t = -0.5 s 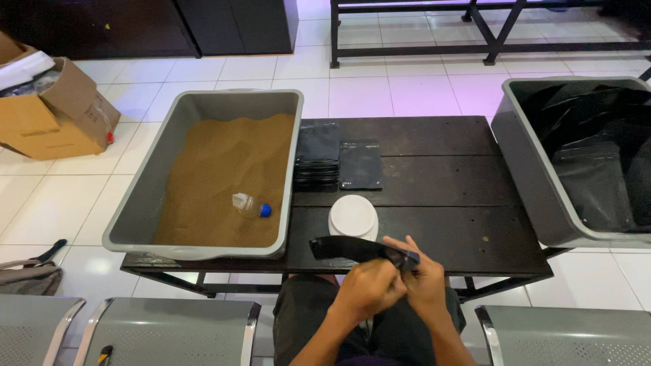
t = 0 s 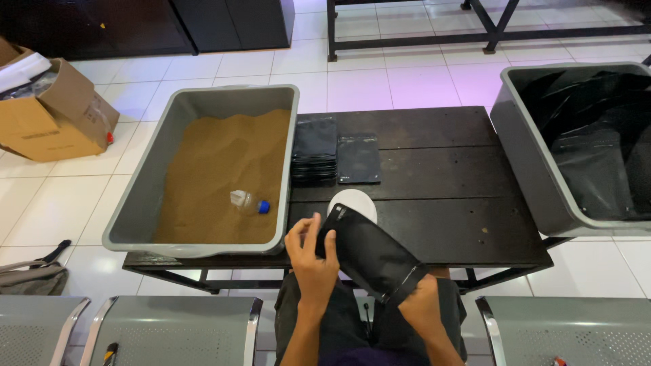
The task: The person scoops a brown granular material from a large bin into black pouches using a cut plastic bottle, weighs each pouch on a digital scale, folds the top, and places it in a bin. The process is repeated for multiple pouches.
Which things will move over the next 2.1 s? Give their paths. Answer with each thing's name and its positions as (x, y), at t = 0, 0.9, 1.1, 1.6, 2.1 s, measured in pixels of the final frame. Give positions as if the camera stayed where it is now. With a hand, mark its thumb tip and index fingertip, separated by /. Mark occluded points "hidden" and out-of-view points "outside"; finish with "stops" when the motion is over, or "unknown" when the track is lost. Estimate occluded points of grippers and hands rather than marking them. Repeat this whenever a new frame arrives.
black plastic pouch: (370, 254) (373, 261) (373, 253) (369, 248) (312, 204)
left hand: (330, 231)/(318, 215) (321, 255)/(332, 253) (319, 244)/(323, 244) (380, 274)/(335, 223) (345, 232)/(278, 165)
right hand: (399, 279)/(404, 253) (406, 288)/(409, 248) (414, 270)/(408, 248) (407, 249)/(409, 253) (320, 254)/(325, 225)

